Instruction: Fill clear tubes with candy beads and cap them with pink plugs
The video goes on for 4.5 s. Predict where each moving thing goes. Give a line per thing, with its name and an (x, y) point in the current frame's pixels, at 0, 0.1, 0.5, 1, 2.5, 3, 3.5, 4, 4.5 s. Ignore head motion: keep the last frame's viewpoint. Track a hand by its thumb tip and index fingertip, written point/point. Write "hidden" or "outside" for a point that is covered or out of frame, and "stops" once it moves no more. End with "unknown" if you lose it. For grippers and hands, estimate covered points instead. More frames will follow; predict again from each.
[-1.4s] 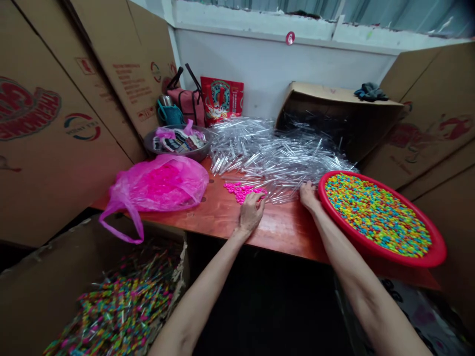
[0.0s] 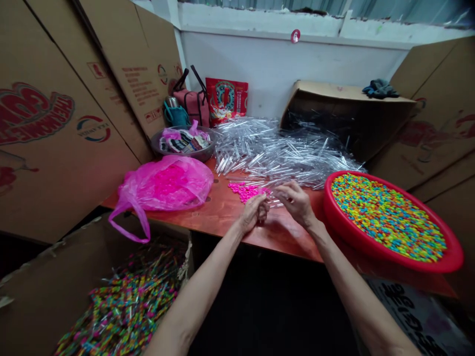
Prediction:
bundle of clear tubes: (269, 203) (265, 211) (262, 208) (265, 204) (254, 207) (256, 207) (257, 208) (260, 206) (265, 203)
left hand: (269, 197)/(269, 201) (270, 200)/(270, 207) (267, 196)/(269, 198) (271, 200)/(267, 194) (264, 194)/(261, 197) (266, 196)/(263, 197) (268, 197)/(265, 195) (271, 199)/(268, 195) (277, 209)/(272, 201)
right hand: (277, 197)/(272, 193) (275, 204)/(263, 201) (278, 208)/(263, 203) (271, 192)/(267, 191) (296, 201)/(290, 201) (294, 206)/(293, 203) (299, 211)/(294, 203) (288, 201)/(283, 201) (278, 193)/(260, 187)

